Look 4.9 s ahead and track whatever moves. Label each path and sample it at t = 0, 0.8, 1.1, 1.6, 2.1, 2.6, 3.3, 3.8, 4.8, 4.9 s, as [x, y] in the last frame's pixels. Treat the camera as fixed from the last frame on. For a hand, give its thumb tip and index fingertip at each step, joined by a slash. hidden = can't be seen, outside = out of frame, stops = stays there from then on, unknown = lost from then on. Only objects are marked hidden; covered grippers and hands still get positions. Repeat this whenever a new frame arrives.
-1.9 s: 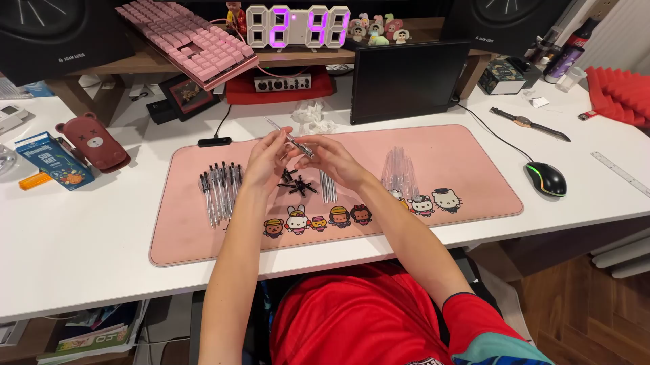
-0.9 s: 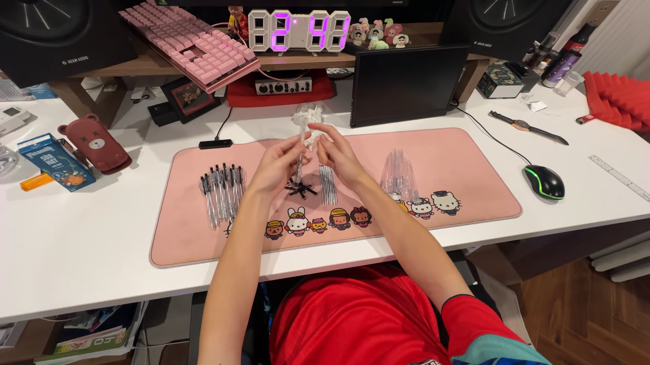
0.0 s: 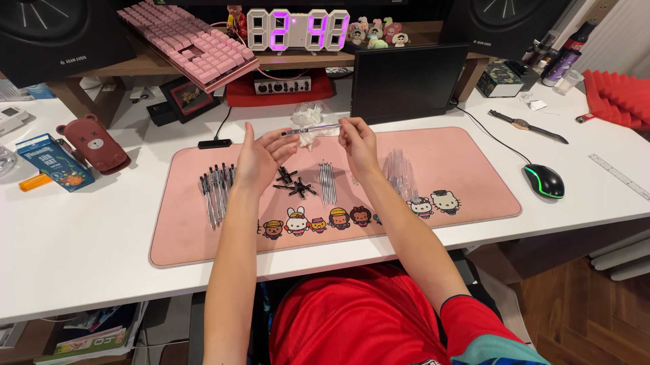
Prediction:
clear pen with black clicker: [311, 129] [282, 135] [282, 137] [267, 121] [210, 189] [215, 192] [215, 193] [212, 196] [204, 203] [204, 203]
clear empty pen barrel: hidden hidden hidden hidden hidden hidden [414, 186] [415, 179] [292, 146] [281, 128]
left hand: [244, 121]/[288, 129] [282, 134]/[258, 115] [281, 133]/[259, 120] [271, 130]/[266, 116] [214, 190]/[204, 177] [224, 196]/[210, 187] [226, 185]/[212, 185] [252, 171]/[241, 173] [296, 149]/[303, 140] [281, 141]/[286, 135]
right hand: [343, 120]/[339, 120] [304, 153]/[298, 152] [304, 151]/[299, 154] [312, 141]/[304, 145] [368, 167]/[364, 162] [424, 176]/[431, 179] [415, 177]/[421, 184] [421, 176]/[429, 183] [323, 139]/[321, 134] [325, 137]/[324, 127]

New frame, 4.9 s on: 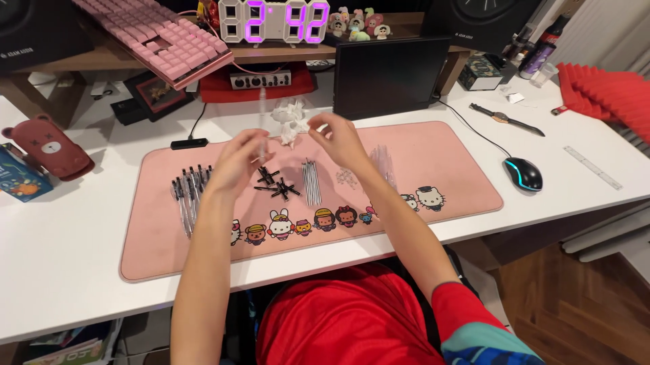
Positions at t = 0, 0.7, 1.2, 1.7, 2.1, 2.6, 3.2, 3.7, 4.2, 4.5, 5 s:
clear empty pen barrel: [262, 126] [269, 129] [297, 134] [296, 138] [297, 136] [298, 136] [299, 133] [299, 136] [299, 146] [300, 137] [300, 145]
small white tissue wad: [294, 130] [286, 130] [294, 138] [295, 144] [295, 141] [298, 142] [296, 137] [295, 141] [313, 128] [296, 142] [318, 129]
left hand: [263, 139]/[268, 132] [270, 142]/[271, 137] [292, 152]/[290, 152] [292, 154]/[285, 151] [290, 149]/[292, 160] [288, 148]/[290, 151] [293, 152]/[287, 147] [291, 154]/[283, 150] [295, 158]/[287, 153] [292, 157]/[282, 153] [296, 158]/[288, 151]
right hand: [309, 134]/[308, 124] [288, 132]/[285, 123] [296, 137]/[292, 134] [290, 145]/[289, 143] [290, 139]/[290, 143] [291, 140]/[291, 144] [294, 136]/[293, 139] [291, 141]/[291, 142] [315, 121]/[314, 128] [297, 138]/[297, 144] [318, 122]/[318, 131]

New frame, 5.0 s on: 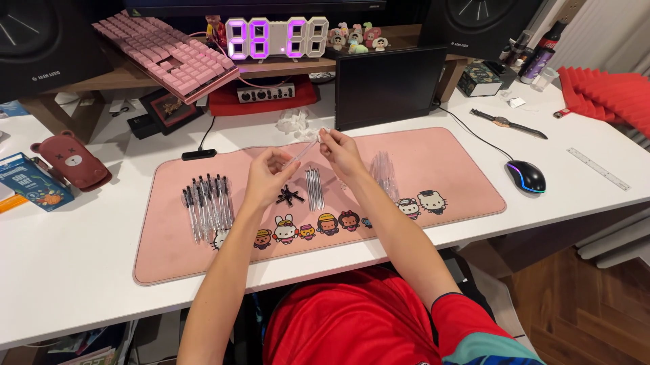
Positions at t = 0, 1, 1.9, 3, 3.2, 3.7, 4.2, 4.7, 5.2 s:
clear empty pen barrel: [303, 152] [283, 147] [292, 147] [299, 151] [298, 155] [298, 149] [296, 148] [299, 156] [302, 148]
small white tissue wad: [320, 137] [307, 143] [305, 138] [306, 141] [306, 140] [308, 138] [297, 151] [308, 137] [309, 140]
left hand: [299, 165]/[292, 159] [283, 149]/[280, 142] [289, 156]/[299, 142] [295, 158]/[301, 159] [294, 159]/[299, 159] [293, 158]/[294, 154] [293, 158]/[293, 157] stops
right hand: [320, 130]/[321, 139] [305, 138]/[308, 147] [309, 135]/[306, 142] [305, 139]/[304, 146] [305, 140]/[303, 146] [308, 139]/[305, 145] [296, 148]/[295, 153] [307, 138]/[306, 145] [310, 137]/[309, 143]

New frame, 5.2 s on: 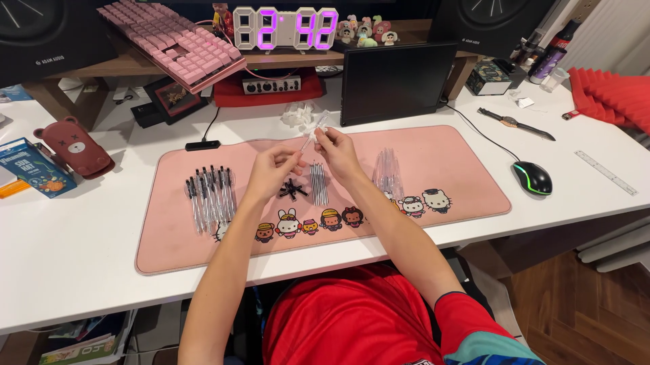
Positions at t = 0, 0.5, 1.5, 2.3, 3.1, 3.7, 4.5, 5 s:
clear empty pen barrel: [308, 142] [308, 136] [292, 155] [285, 141] [297, 147] [306, 150] [300, 149] [286, 150]
small white tissue wad: [315, 134] [310, 135] [299, 164] [296, 169] [311, 137] [312, 134] [312, 131] [336, 125]
left hand: [301, 155]/[302, 153] [302, 156]/[301, 152] [276, 134]/[292, 138] [290, 141]/[297, 142] [293, 150]/[294, 134] [304, 156]/[307, 160] [296, 151]/[298, 153] [286, 146]/[287, 146]
right hand: [316, 131]/[315, 137] [308, 137]/[306, 142] [297, 160]/[297, 167] [294, 167]/[294, 174] [314, 134]/[311, 140] [315, 133]/[310, 137] [315, 130]/[312, 122] [339, 125]/[340, 122]

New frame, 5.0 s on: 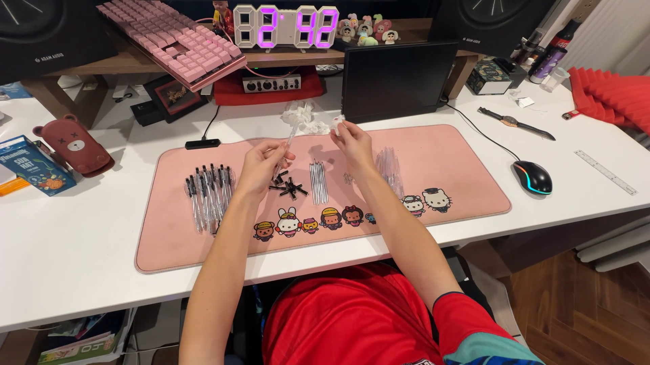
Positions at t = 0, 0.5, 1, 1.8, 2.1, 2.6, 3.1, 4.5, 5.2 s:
clear empty pen barrel: [286, 148] [283, 148] [276, 142] [265, 139] [260, 138] [261, 138] [263, 138] [302, 155] [308, 153]
small clear pen tip: hidden hidden hidden hidden hidden hidden [355, 179] [339, 121] [324, 128]
left hand: [286, 144]/[287, 145] [282, 143]/[283, 143] [274, 143]/[274, 134] [263, 136]/[263, 131] [258, 134]/[259, 132] [258, 135]/[259, 132] [260, 136]/[260, 132] [300, 156]/[305, 151] [301, 157]/[309, 154]
right hand: [339, 123]/[340, 120] [337, 126]/[343, 115] [335, 127]/[336, 117] [359, 108]/[354, 104] [349, 148]/[348, 155] [363, 183]/[365, 183] [361, 191]/[364, 189] [341, 121]/[342, 114] [326, 129]/[326, 123]

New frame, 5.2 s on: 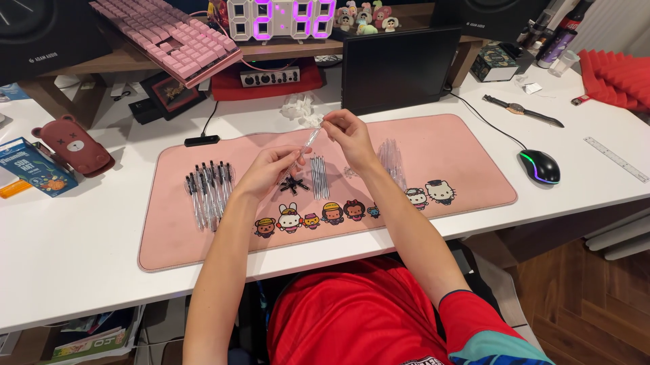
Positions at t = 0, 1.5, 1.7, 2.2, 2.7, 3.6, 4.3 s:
clear empty pen barrel: [306, 148] [300, 154] [275, 152] [248, 162] hidden hidden hidden
small white tissue wad: [334, 120] [334, 120] [334, 120] [334, 120] [334, 120] [327, 120] [306, 125]
small clear pen tip: [322, 122] [305, 136] [280, 134] hidden hidden hidden hidden
thin white pen refill: hidden hidden [325, 177] [325, 177] [329, 177] [283, 158] [290, 154]
left hand: [299, 152]/[307, 149] [302, 154]/[302, 144] [279, 143]/[277, 136] [251, 162]/[243, 162] [257, 155]/[247, 149] [284, 146]/[288, 146] [291, 146]/[294, 150]
right hand: [324, 123]/[324, 116] [304, 139]/[302, 129] [316, 139]/[320, 140] [326, 165]/[331, 167] [321, 166]/[330, 162] [322, 130]/[324, 114] [306, 126]/[306, 113]

